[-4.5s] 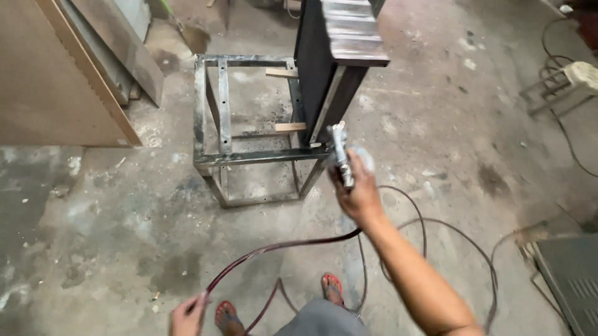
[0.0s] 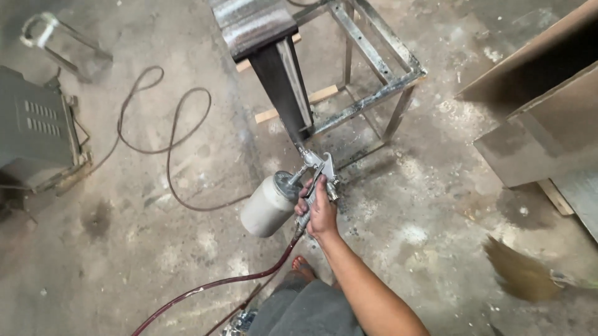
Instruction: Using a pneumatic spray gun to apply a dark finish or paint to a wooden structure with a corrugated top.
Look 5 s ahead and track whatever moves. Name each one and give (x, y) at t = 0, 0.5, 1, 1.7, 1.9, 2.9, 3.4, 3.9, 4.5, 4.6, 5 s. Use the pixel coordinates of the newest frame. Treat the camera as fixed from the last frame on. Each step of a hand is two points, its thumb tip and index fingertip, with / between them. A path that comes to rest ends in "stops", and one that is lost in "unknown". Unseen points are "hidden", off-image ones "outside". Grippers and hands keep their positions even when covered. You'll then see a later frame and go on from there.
silver spray gun with paint cup: (292, 189) (297, 205) (322, 197) (430, 187) (429, 190) (357, 160) (409, 136) (406, 22) outside outside outside
dark red air hose: (220, 282) (217, 291) (249, 302) (395, 272) (391, 269) (339, 273) (412, 245) (427, 136) (435, 86) (438, 83) (448, 32)
right hand: (325, 177)/(308, 185) (335, 194)/(318, 202) (373, 203)/(341, 191) (500, 151)/(435, 179) (497, 154)/(434, 175) (388, 135)/(372, 148) (404, 108)/(402, 123) (412, 23)/(398, 29) outside outside outside

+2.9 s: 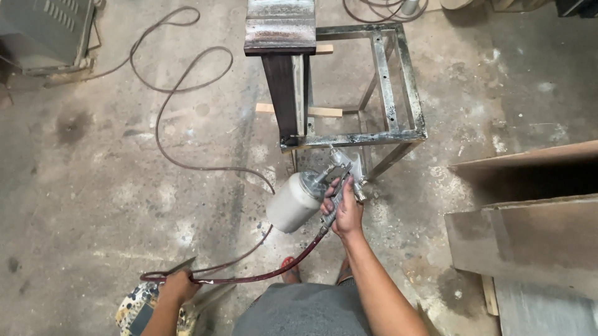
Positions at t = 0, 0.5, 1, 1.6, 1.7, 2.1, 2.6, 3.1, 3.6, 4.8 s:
silver spray gun with paint cup: (316, 187) (374, 186) (415, 85) (393, 36) (395, 24) outside outside (441, 11) outside outside
dark red air hose: (262, 277) (337, 281) (397, 190) (426, 149) (429, 148) (458, 107) (475, 104) (487, 111) (481, 107) (470, 117)
left hand: (202, 284)/(195, 284) (282, 283)/(267, 285) (365, 240)/(353, 260) (429, 203)/(431, 222) (438, 202)/(444, 218) (478, 169)/(491, 181) (485, 170)/(497, 189) (495, 174)/(510, 195) (482, 171)/(491, 191) (472, 183)/(483, 198)
right hand: (352, 178)/(334, 183) (380, 159)/(374, 171) (420, 88)/(407, 87) (398, 37)/(391, 39) (400, 28)/(399, 31) outside outside (448, 11)/(430, 19) outside outside/(427, 1)

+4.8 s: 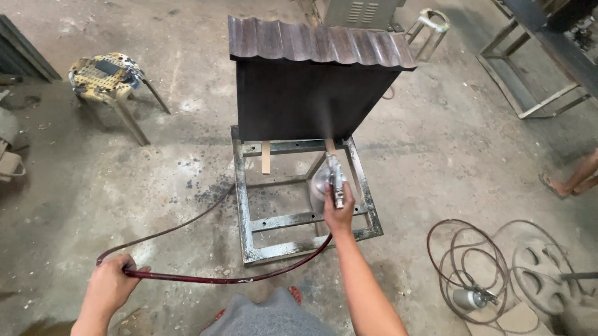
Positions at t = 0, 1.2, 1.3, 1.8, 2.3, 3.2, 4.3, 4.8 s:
silver spray gun with paint cup: (332, 180) (303, 172) (312, 169) (371, 163) (370, 155) (283, 146) (403, 54) outside
dark red air hose: (243, 280) (236, 281) (240, 276) (268, 250) (266, 249) (240, 282) (338, 251) (359, 204)
left hand: (150, 269)/(128, 278) (143, 268)/(125, 274) (147, 267)/(128, 274) (190, 242)/(169, 250) (185, 249)/(166, 259) (139, 292)/(116, 309) (209, 205)/(188, 209) (187, 179)/(171, 186)
right hand: (326, 185)/(327, 180) (307, 184)/(307, 184) (316, 180)/(314, 179) (372, 167)/(373, 166) (368, 160)/(371, 158) (290, 153)/(287, 153) (419, 21)/(416, 16) outside

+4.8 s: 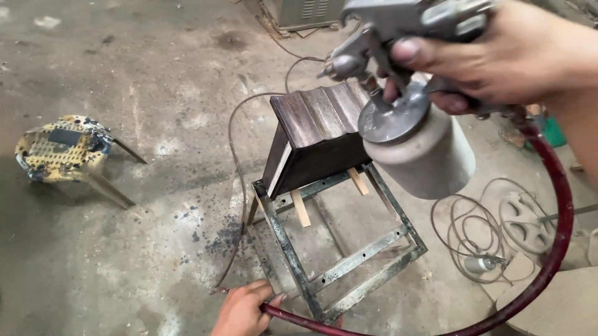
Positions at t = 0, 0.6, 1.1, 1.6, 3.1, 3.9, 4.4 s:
silver spray gun with paint cup: (406, 98) (472, 84) (537, 75) (544, 99) (509, 122) (554, 127) (492, 156)
dark red air hose: (519, 303) (521, 314) (501, 290) (494, 310) outside (503, 326) outside
left hand: (285, 297)/(267, 308) (306, 281)/(286, 292) (337, 270)/(315, 276) (332, 286)/(310, 285) (312, 285)/(286, 289) (341, 279)/(314, 282) (306, 293)/(280, 295)
right hand: (398, 54)/(387, 66) (441, 46)/(471, 69) (506, 38)/(525, 55) (508, 66)/(515, 75) (485, 85)/(518, 116) (517, 97)/(533, 114) (461, 133)/(470, 148)

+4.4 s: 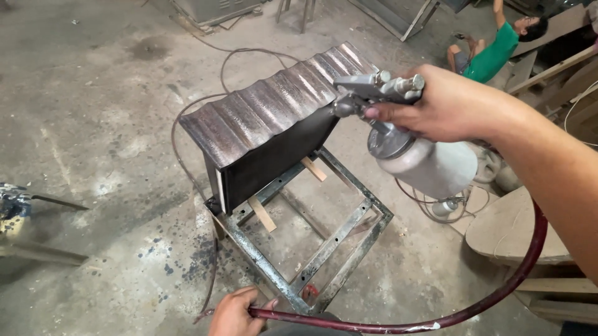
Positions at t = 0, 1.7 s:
silver spray gun with paint cup: (400, 133) outside
right hand: (366, 116)/(380, 129) outside/(171, 332)

